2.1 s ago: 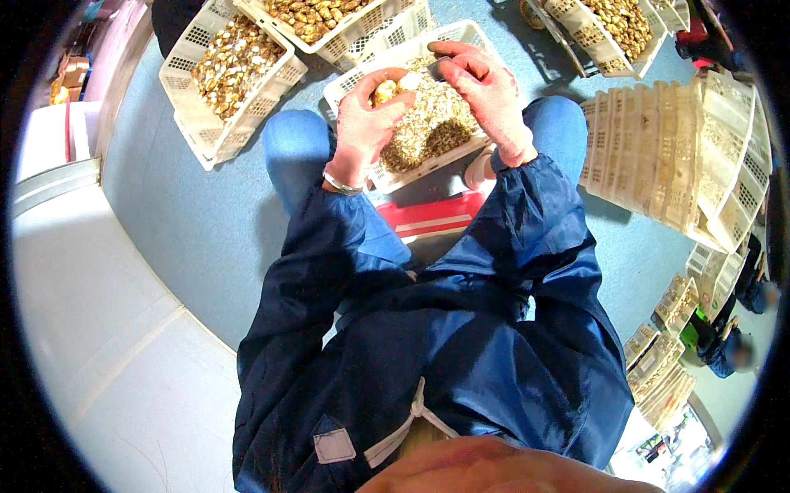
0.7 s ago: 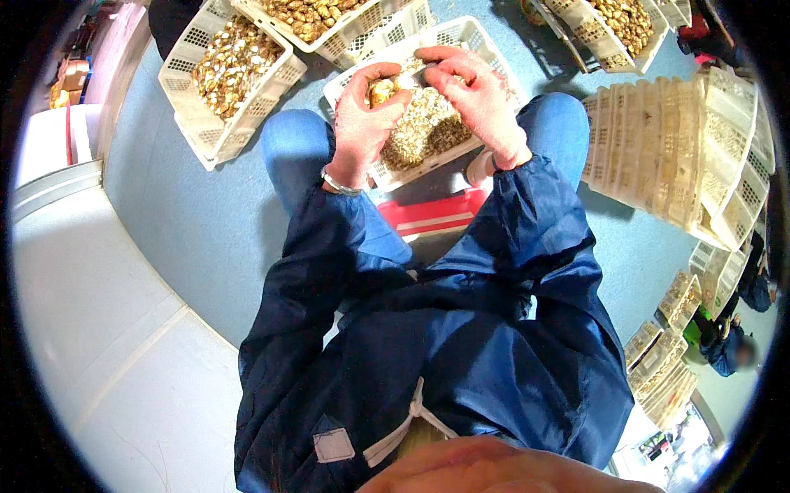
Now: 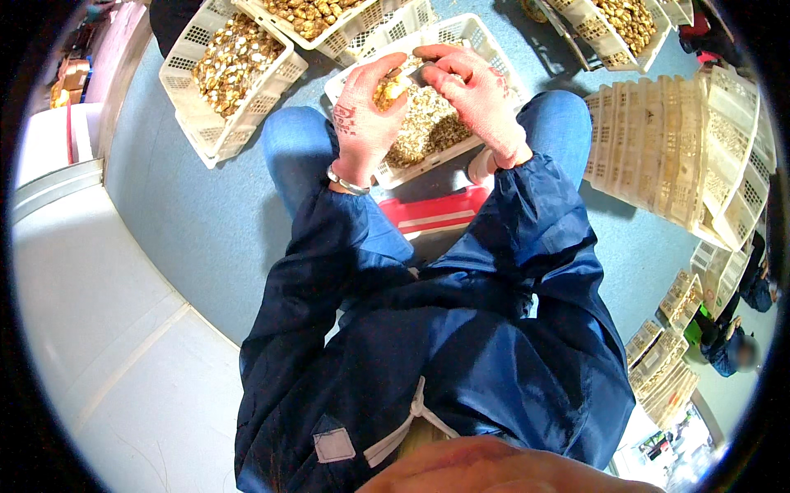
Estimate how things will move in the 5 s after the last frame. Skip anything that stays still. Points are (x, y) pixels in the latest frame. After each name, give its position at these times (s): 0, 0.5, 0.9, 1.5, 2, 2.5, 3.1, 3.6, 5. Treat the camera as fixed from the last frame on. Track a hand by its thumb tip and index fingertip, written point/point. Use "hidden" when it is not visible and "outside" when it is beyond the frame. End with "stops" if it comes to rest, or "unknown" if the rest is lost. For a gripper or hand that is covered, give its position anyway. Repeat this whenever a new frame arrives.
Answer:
small metal peeling blade: (418, 73) (424, 73) (429, 68) (424, 73) (424, 74) (431, 65) (442, 60) (439, 67) (431, 77)
handful of golden-brown bulbs: hidden hidden hidden hidden hidden hidden (248, 62) (396, 75) (401, 101)
left hand: (403, 92)/(399, 59) (406, 91)/(390, 56) (409, 95)/(391, 59) (397, 97)/(407, 69) (399, 98)/(409, 69) (408, 91)/(392, 63) (226, 54)/(249, 35) (362, 52)/(397, 47) (419, 99)/(421, 76)
right hand: (429, 76)/(430, 77) (435, 73)/(434, 76) (436, 71)/(436, 79) (433, 74)/(432, 80) (437, 68)/(436, 78) (441, 67)/(437, 72) (455, 55)/(444, 50) (447, 64)/(437, 56) (439, 82)/(436, 78)

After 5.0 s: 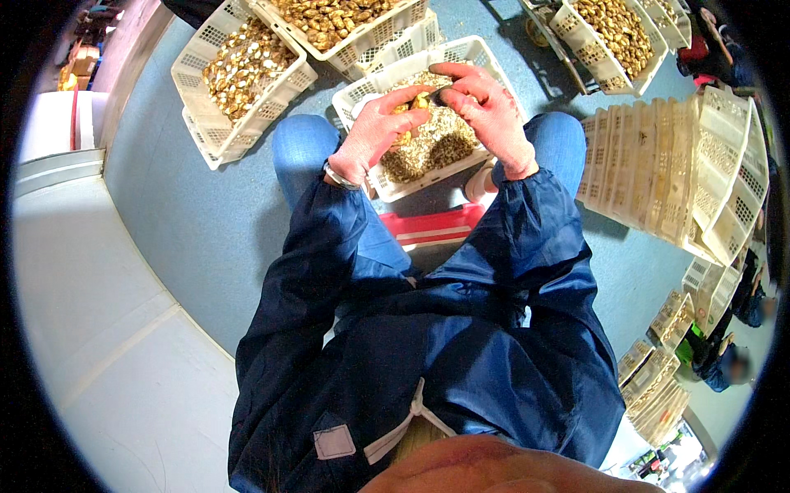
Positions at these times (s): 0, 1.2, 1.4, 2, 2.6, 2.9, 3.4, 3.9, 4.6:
left hand: (426, 114)/(429, 92) (422, 110)/(430, 96) (422, 112)/(431, 97) (419, 111)/(430, 103) (423, 110)/(424, 91) (420, 113)/(424, 91) (422, 109)/(424, 92) (420, 112)/(413, 88) (421, 117)/(417, 98)

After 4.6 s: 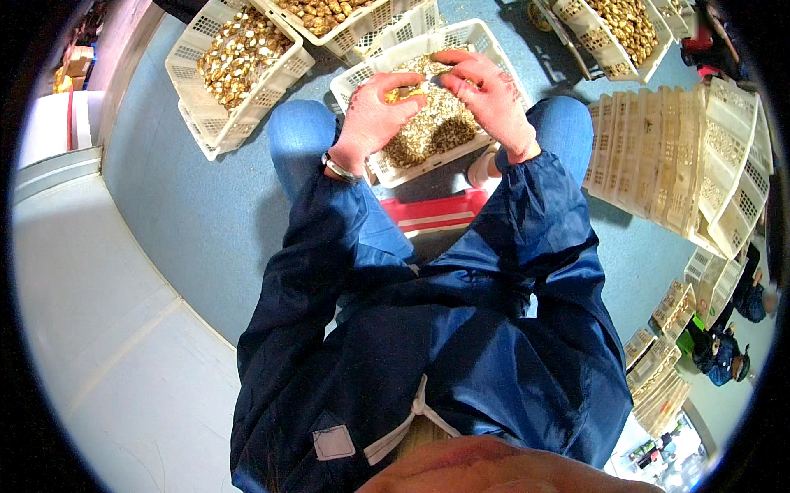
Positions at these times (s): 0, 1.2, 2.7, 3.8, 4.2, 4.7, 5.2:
handful of golden-brown bulbs: (401, 95) (399, 111) (404, 109) (407, 112) (401, 100) (404, 112) (403, 110)
left hand: (421, 101)/(417, 81) (406, 91)/(418, 71) (419, 92)/(420, 77) (419, 86)/(428, 73) (425, 97)/(426, 77) (413, 83)/(426, 75) (410, 85)/(424, 73)

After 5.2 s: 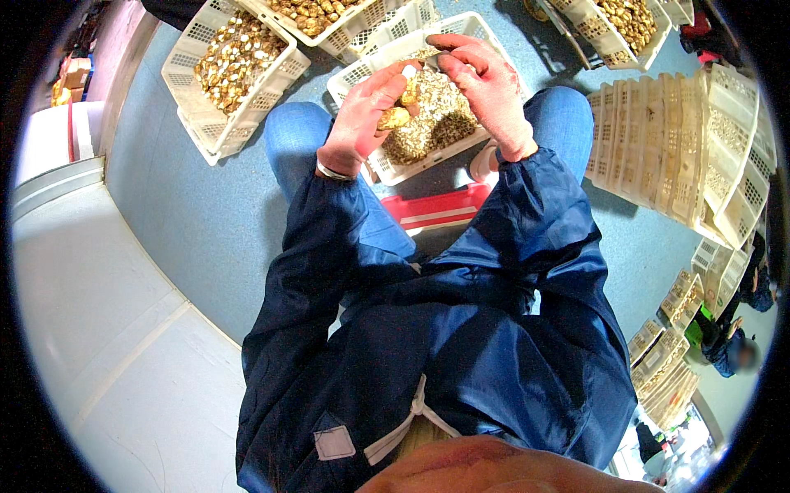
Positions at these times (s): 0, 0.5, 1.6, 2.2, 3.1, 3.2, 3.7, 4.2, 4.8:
small metal peeling blade: (436, 60) (424, 74) (422, 77) (417, 75) (438, 62) (455, 50) (442, 61) (430, 64) (436, 65)
handful of golden-brown bulbs: hidden hidden hidden hidden hidden hidden (335, 48) (404, 68) (410, 77)
left hand: (404, 82)/(419, 69) (402, 107)/(420, 73) (401, 75)/(420, 67) (411, 111)/(416, 66) (415, 107)/(421, 79) (407, 83)/(418, 68) (313, 34)/(329, 27) (418, 77)/(413, 43) (415, 83)/(423, 51)
right hand: (440, 69)/(434, 65) (437, 78)/(431, 70) (431, 79)/(427, 75) (430, 75)/(426, 71) (448, 62)/(442, 60) (463, 51)/(453, 44) (452, 58)/(442, 50) (439, 64)/(429, 56) (446, 63)/(438, 62)

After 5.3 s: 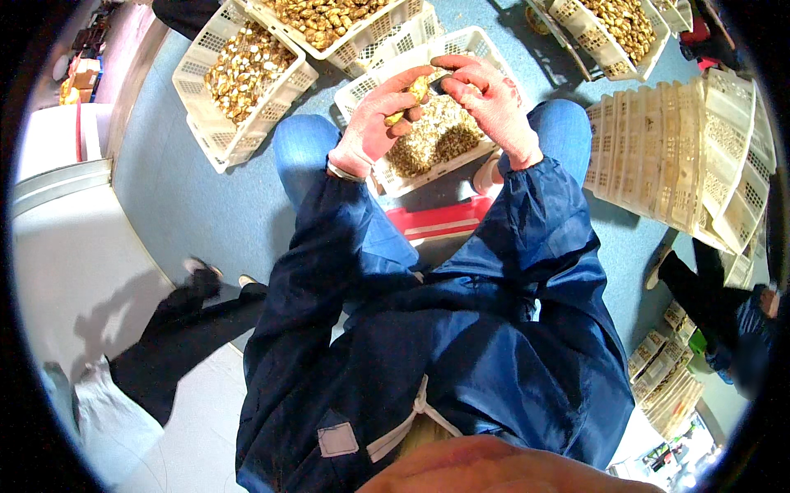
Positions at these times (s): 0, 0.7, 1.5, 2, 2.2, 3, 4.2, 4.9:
left hand: (411, 96)/(428, 73) (414, 102)/(428, 77) (414, 113)/(425, 81) (414, 111)/(420, 82) (415, 104)/(417, 75) (422, 94)/(416, 78) (428, 104)/(422, 83) (422, 107)/(413, 68)
right hand: (447, 88)/(443, 86) (449, 80)/(442, 79) (446, 82)/(443, 81) (443, 81)/(439, 78) (435, 85)/(430, 74) (440, 80)/(436, 77) (439, 80)/(428, 69) (442, 83)/(440, 82)

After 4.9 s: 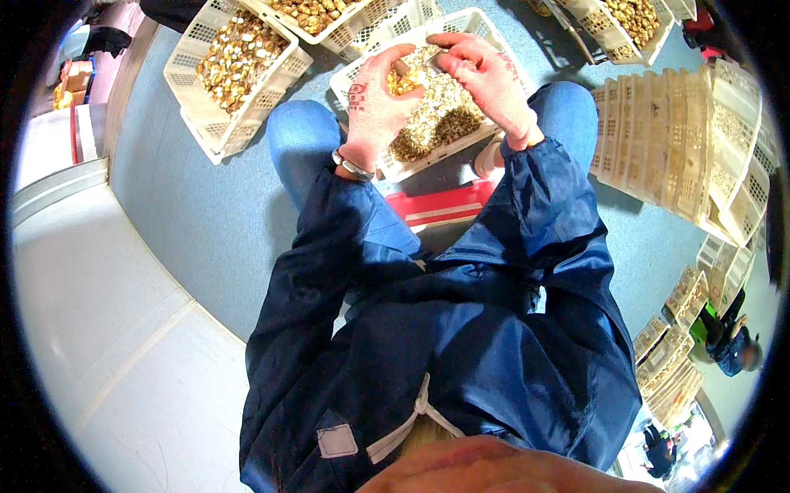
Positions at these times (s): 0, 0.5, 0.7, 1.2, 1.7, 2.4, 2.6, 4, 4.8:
small metal peeling blade: (437, 60) (423, 75) (434, 62) (437, 54) (425, 61) (424, 66) (427, 62) (428, 53) (435, 53)
left hand: (420, 90)/(410, 49) (422, 88)/(409, 42) (419, 76)/(409, 54) (409, 69)/(415, 57) (413, 76)/(415, 58) (404, 65)/(406, 55) stops
right hand: (441, 65)/(439, 64) (431, 72)/(423, 67) (439, 60)/(428, 54) (442, 54)/(440, 57) (435, 61)/(429, 62) (432, 68)/(430, 68) (434, 65)/(433, 67) (435, 52)/(434, 59) (440, 52)/(436, 53)

